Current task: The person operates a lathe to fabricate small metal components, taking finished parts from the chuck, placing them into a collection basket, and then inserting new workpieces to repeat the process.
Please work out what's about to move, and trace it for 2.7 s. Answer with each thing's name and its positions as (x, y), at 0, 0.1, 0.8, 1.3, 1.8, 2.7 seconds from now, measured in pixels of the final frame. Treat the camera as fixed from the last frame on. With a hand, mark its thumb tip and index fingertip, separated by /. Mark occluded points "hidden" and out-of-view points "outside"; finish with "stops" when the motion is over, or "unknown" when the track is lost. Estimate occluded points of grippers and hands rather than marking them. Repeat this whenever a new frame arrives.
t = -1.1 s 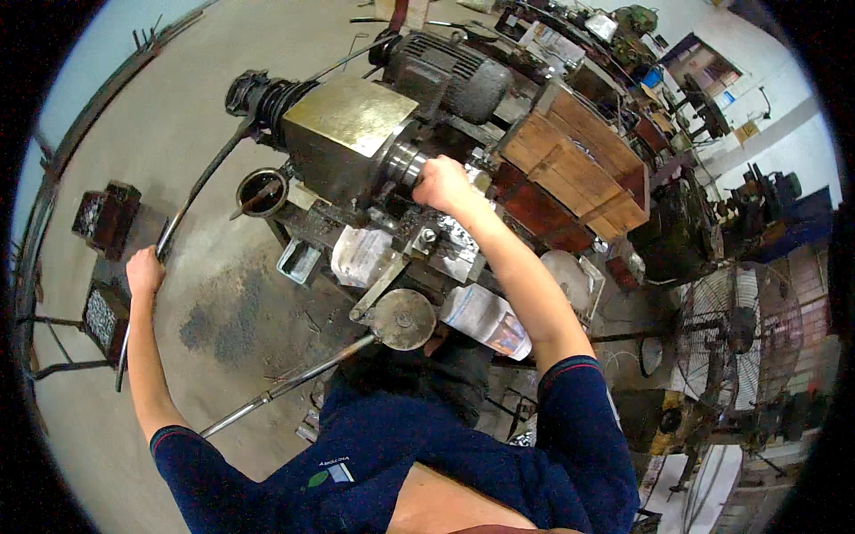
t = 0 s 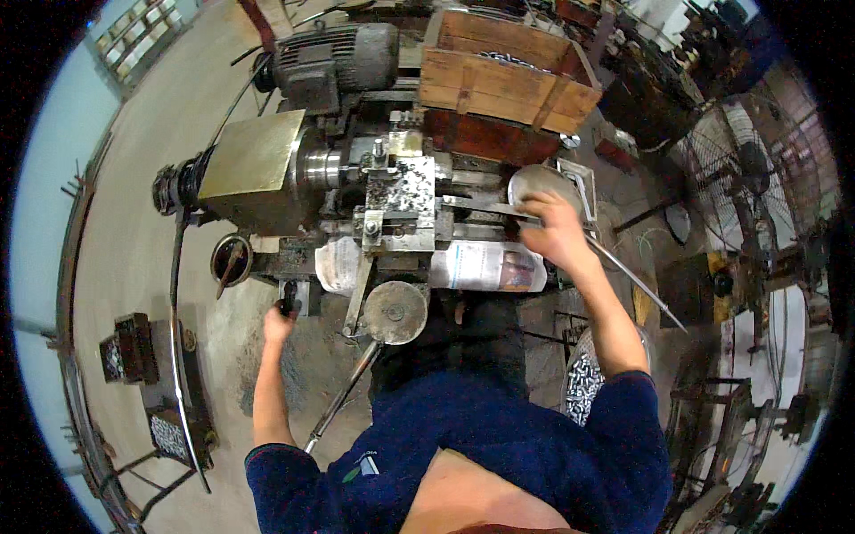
steel feed lever on large disc: (639, 282) (639, 282) (593, 309) (577, 332) (628, 288) (629, 272)
steel feed lever on small disc: (342, 396) (342, 396) (342, 396) (336, 385) (324, 399) (333, 408)
left hand: (284, 315)/(275, 304) (287, 306)/(281, 296) (343, 377)/(338, 361) (365, 377)/(362, 372) (365, 383)/(364, 373) (294, 303)/(282, 306)
right hand: (525, 233)/(520, 208) (569, 254)/(567, 233) (599, 358)/(606, 356) (566, 376)/(577, 375) (635, 307)/(644, 306) (553, 326)/(556, 310)

